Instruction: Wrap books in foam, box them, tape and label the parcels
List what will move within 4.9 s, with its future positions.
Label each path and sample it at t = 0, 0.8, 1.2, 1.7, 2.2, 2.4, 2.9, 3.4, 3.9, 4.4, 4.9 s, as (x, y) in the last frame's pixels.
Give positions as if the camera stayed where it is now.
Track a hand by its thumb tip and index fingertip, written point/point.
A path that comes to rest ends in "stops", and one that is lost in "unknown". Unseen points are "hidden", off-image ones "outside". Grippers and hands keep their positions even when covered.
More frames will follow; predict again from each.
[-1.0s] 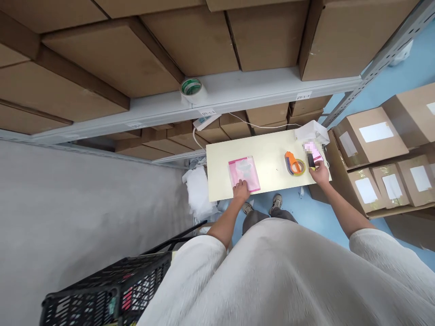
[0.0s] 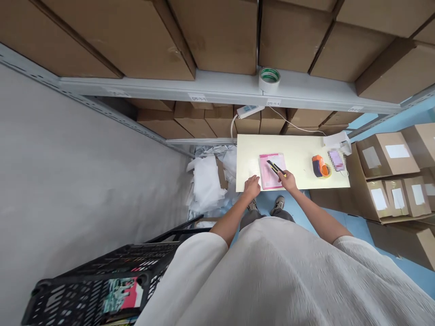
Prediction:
black and yellow utility knife: (275, 168) (252, 169) (256, 191) (279, 179) (310, 169) (316, 164) (342, 112) (331, 89) (341, 91) stops
left hand: (256, 185)/(260, 178) (239, 189)/(245, 182) (235, 188)/(241, 181) (255, 180)/(262, 172) (282, 186)/(286, 178) (282, 185)/(285, 178) (281, 183)/(282, 178) (280, 183)/(281, 176) (279, 182)/(281, 178) (279, 180)/(277, 174) (276, 175)/(272, 176)
right hand: (278, 171)/(279, 177) (254, 172)/(256, 173) (259, 193)/(261, 193) (280, 179)/(283, 186) (312, 171)/(312, 178) (319, 168)/(318, 173) (345, 117)/(337, 116) (335, 96)/(333, 92) (299, 155)/(294, 152) (283, 173)/(285, 175) (274, 163)/(275, 173)

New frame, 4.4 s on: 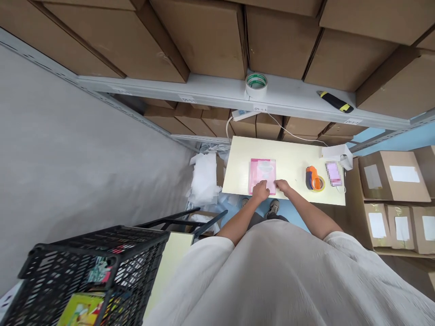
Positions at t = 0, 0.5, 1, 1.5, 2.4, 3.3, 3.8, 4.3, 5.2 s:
pink book wrapped in foam: (262, 176) (254, 173) (239, 175) (243, 177) (245, 156) (243, 155) (248, 155) stops
left hand: (268, 189)/(267, 182) (262, 183)/(258, 184) (229, 182)/(231, 184) (231, 183)/(232, 184) (232, 167)/(231, 161) (230, 173)/(230, 165) (234, 207)/(231, 197) (209, 270)/(201, 261) outside
right hand: (272, 181)/(275, 184) (261, 170)/(261, 181) (250, 183)/(250, 183) (253, 186)/(253, 186) (255, 165)/(256, 164) (260, 167)/(260, 165) (255, 190)/(254, 188) (218, 243)/(217, 243) outside

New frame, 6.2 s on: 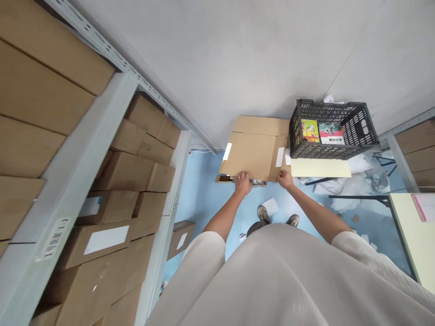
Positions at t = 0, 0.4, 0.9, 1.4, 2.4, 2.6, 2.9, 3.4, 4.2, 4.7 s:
cardboard box with white labels: (254, 149) (253, 145) (261, 138) (328, 150) outside outside (433, 212) (420, 210) (407, 207) (403, 206)
left hand: (248, 182)/(249, 173) (243, 178)/(243, 166) (247, 177)/(248, 164) (306, 196)/(311, 182) (395, 217)/(409, 217) (395, 209)/(407, 210) (393, 202)/(402, 203) (381, 202)/(391, 201) (385, 204)/(381, 196) (384, 206)/(377, 195)
right hand: (275, 176)/(275, 173) (270, 167)/(269, 165) (292, 168)/(288, 161) (374, 212)/(362, 195) (434, 270)/(422, 263) (425, 255)/(416, 254) (415, 245)/(408, 245) (398, 245)/(396, 245) (428, 222)/(425, 218) (428, 214)/outside

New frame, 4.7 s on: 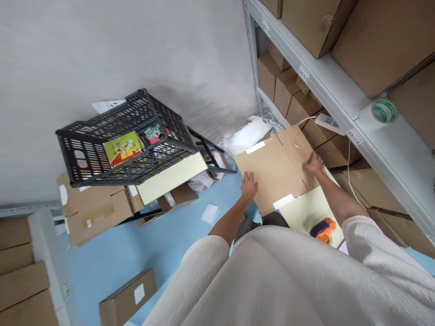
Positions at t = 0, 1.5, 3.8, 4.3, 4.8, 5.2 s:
cardboard box with white labels: (279, 169) (275, 186) (284, 183) (302, 182) (307, 198) (310, 202)
left hand: (257, 182)/(252, 172) (255, 166)/(258, 154) (276, 149)/(275, 143) (286, 140)/(285, 136) (279, 155)/(278, 149) (278, 160)/(279, 153)
right hand: (303, 163)/(312, 153) (296, 207)/(309, 213) (320, 198)/(328, 207) (345, 218)/(357, 224) (364, 242)/(369, 239) (390, 268)/(390, 250)

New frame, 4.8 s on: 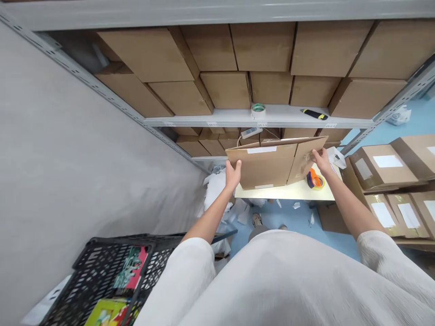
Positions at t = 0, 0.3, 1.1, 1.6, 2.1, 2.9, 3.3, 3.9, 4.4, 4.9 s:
cardboard box with white labels: (275, 163) (276, 161) (287, 164) (287, 163) (286, 164) (284, 166) (294, 167) stops
left hand: (239, 160)/(236, 159) (240, 160)/(238, 159) (254, 158)/(253, 151) (256, 161)/(261, 162) (256, 153)/(253, 152) (260, 153)/(260, 152) (270, 153)/(270, 150) (275, 152)/(271, 146) (271, 150)/(267, 144) (271, 150)/(269, 145)
right hand: (312, 149)/(316, 148) (322, 143)/(320, 140) unknown

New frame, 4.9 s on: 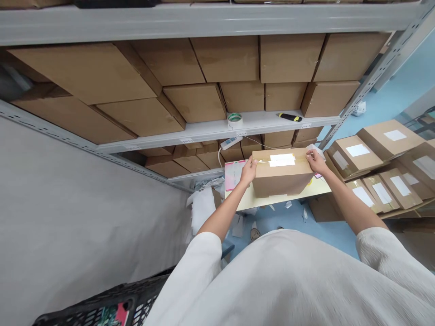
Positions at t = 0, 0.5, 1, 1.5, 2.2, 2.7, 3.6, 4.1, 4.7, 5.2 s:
orange and blue tape dispenser: (305, 180) (305, 180) (305, 180) (305, 180) (305, 180) (304, 172) (308, 169) (293, 146) (286, 148) (293, 147)
left hand: (256, 158)/(253, 153) (257, 157)/(253, 152) (255, 164)/(251, 160) (254, 166)/(251, 163) (284, 179)/(281, 164) (281, 177)/(276, 163) (283, 177)/(278, 163) (283, 175)/(280, 163) (268, 160)/(270, 159) (270, 153)/(271, 155)
right hand: (305, 155)/(307, 155) (305, 151)/(307, 151) (302, 158)/(303, 156) (294, 163)/(300, 160) (302, 159)/(301, 157) (307, 177)/(302, 178) (309, 175)/(310, 176) (300, 145)/(295, 148) (290, 153)/(293, 148) (294, 158)/(301, 148)

